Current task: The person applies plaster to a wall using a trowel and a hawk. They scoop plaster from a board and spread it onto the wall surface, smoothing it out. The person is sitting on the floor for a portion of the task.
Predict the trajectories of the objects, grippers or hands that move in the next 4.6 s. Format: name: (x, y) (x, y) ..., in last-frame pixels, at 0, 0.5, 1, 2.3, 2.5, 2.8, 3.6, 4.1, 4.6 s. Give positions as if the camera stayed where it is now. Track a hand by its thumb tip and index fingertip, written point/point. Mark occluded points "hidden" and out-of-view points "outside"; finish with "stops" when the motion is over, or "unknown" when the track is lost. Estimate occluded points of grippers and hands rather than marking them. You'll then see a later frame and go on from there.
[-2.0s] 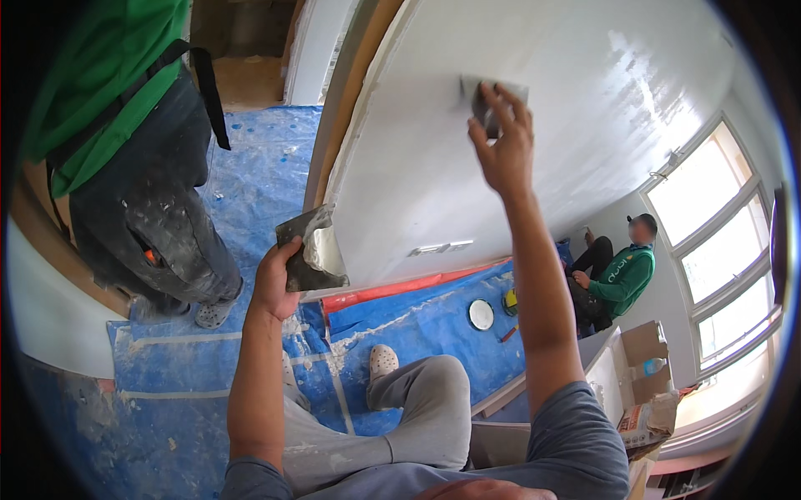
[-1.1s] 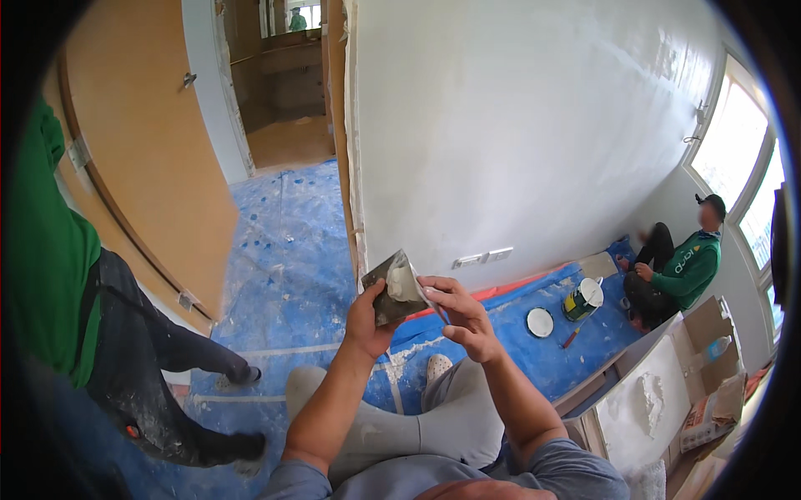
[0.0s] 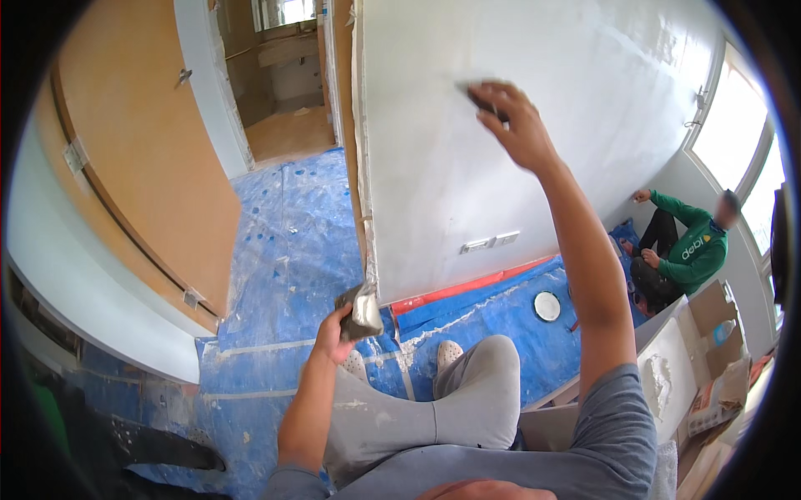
metal plaster scraper: (359, 314) (350, 312) (353, 317) (358, 312) (359, 311) (361, 311) (361, 311) (362, 307) (407, 333)
metal plaster scraper: (483, 100) (472, 36) (463, 83) (461, 42) (460, 81) (452, 151) (481, 94) (457, 219) (453, 323)
left hand: (349, 304)/(361, 299) (338, 306)/(350, 302) (341, 308)/(353, 304) (347, 303)/(359, 300) (348, 304)/(360, 301) (350, 304)/(363, 300) (349, 303)/(362, 298) (351, 299)/(362, 295) (392, 323)/(406, 314)
right hand: (483, 116)/(476, 92) (458, 49)/(457, 25) (449, 103)/(450, 73) (454, 52)/(458, 25) (448, 100)/(448, 70) (439, 172)/(436, 144) (471, 113)/(473, 86) (453, 231)/(453, 208) (459, 352)/(442, 328)

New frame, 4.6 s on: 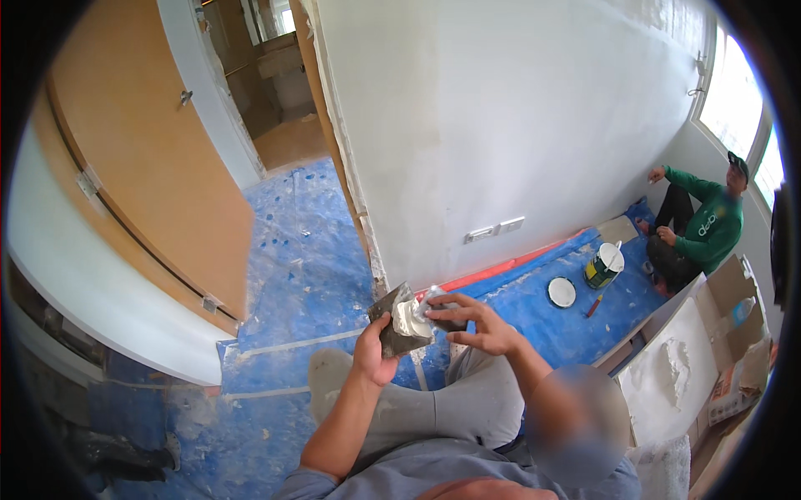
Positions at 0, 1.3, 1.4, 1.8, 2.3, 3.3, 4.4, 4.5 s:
metal plaster scraper: (400, 321) (380, 386) (385, 392) (382, 400) (351, 378) (384, 365) (385, 337) (386, 338)
metal plaster scraper: (443, 310) (467, 340) (461, 352) (418, 397) (436, 374) (429, 379) (448, 325) (445, 327)
left hand: (384, 312)/(399, 303) (371, 396)/(376, 376) (370, 393)/(380, 377) (369, 391)/(383, 384) (330, 369)/(347, 359) (365, 366)/(375, 357) (372, 318)/(390, 324) (373, 319)/(391, 326)
right hand: (450, 339)/(432, 315) (485, 346)/(477, 327) (473, 370)/(472, 343) (431, 410)/(403, 396) (439, 387)/(431, 360) (434, 394)/(422, 369) (458, 328)/(451, 331) (457, 330)/(450, 333)

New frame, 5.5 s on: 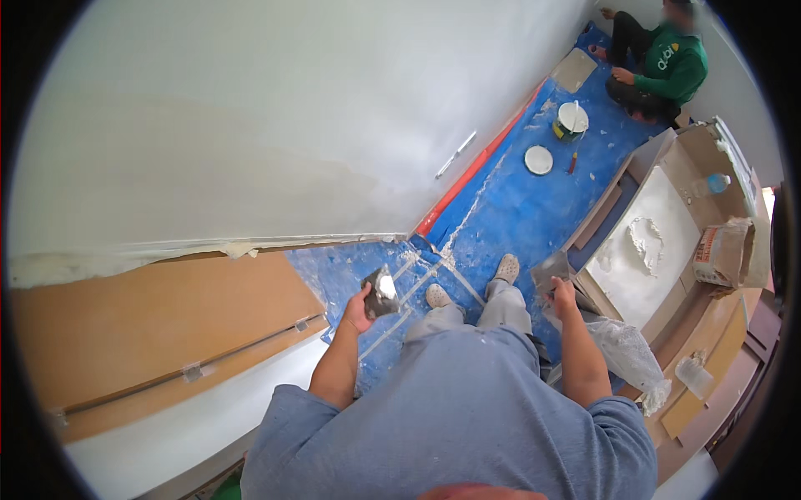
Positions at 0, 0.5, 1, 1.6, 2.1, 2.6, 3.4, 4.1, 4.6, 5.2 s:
metal plaster scraper: (380, 292) (416, 222) (507, 153) (677, 160) (681, 185) (710, 218) (668, 234) (708, 221) (712, 216) (734, 212)
metal plaster scraper: (552, 275) (584, 278) (596, 286) (666, 199) (706, 248) (707, 263) (682, 268) (681, 273) (676, 279) (714, 270)
left hand: (367, 284)/(381, 283) (402, 212)/(418, 210) (496, 147)/(509, 144) (658, 157)/(678, 157) (666, 167)/(687, 180) (710, 205)/(709, 215) (667, 231)/(665, 233) (719, 216)/(713, 228) (723, 206)/(718, 216) (737, 199)/(736, 204)
right hand: (550, 278)/(549, 277) (584, 282)/(580, 284) (596, 290)/(591, 291) (676, 224)/(672, 205) (711, 264)/(710, 244) (696, 263)/(712, 256) (685, 277)/(684, 278) (703, 275)/(694, 257) (692, 283)/(689, 271) (721, 279)/(720, 276)

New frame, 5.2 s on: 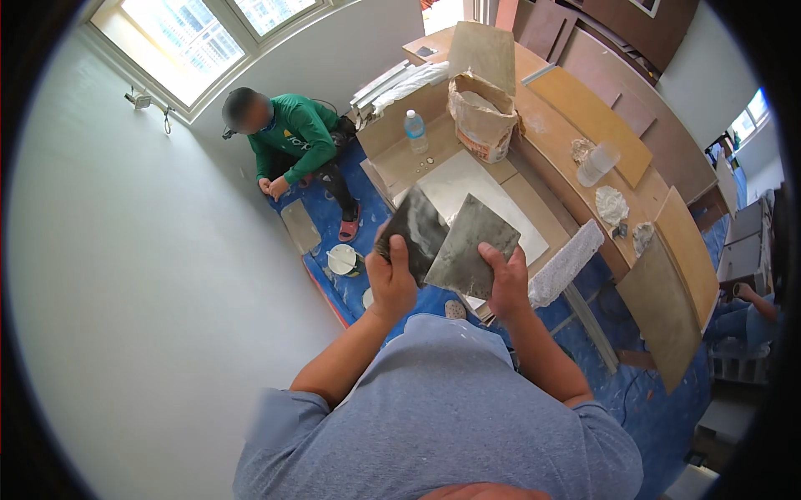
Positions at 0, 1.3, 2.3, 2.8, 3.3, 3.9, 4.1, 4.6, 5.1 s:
metal plaster scraper: (413, 235) (397, 246) (434, 252) (388, 278) (384, 306) (382, 321) (381, 322) (376, 325) (374, 328)
metal plaster scraper: (473, 247) (481, 212) (470, 258) (506, 268) (476, 256) (466, 280) (465, 260) (468, 255) (475, 247)
left hand: (397, 236)/(407, 219) (379, 242)/(387, 233) (410, 266)/(439, 249) (384, 284)/(383, 278) (381, 310)/(380, 307) (379, 327)/(377, 325) (378, 327)/(376, 324) (373, 330)/(372, 328) (371, 332)/(370, 330)
right hand: (483, 243)/(483, 229) (491, 223)/(494, 200) (485, 252)/(466, 246) (508, 268)/(509, 264) (483, 265)/(470, 252) (474, 281)/(463, 273) (467, 268)/(457, 260) (473, 264)/(461, 258) (484, 257)/(472, 249)

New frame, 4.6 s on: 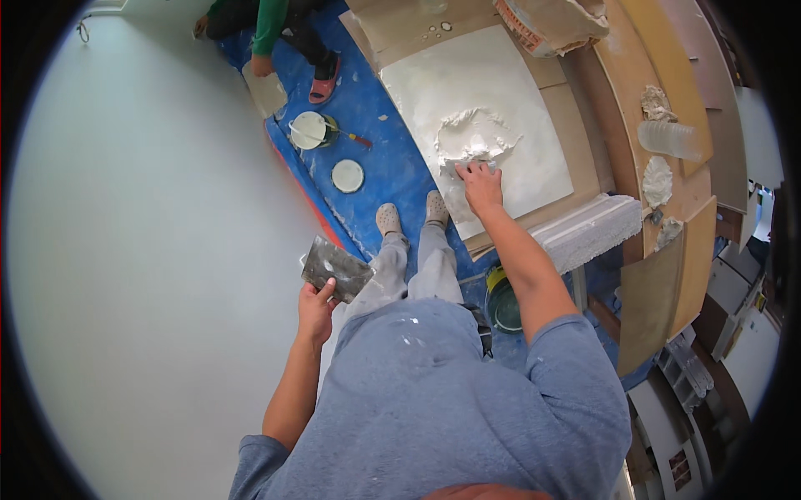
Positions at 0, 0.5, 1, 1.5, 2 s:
metal plaster scraper: (335, 269) (333, 272) (372, 241) (456, 200) (430, 173)
metal plaster scraper: (471, 167) (482, 161) (512, 180) (493, 248) (520, 213)
left hand: (332, 278)/(330, 270) (329, 281)/(329, 273) (368, 243)/(367, 231) (445, 194)/(464, 188) (426, 204)/(436, 174)
right hand: (474, 183)/(460, 169) (491, 177)/(478, 161) (515, 184)/(512, 178) (497, 257)/(494, 235) (527, 225)/(523, 215)

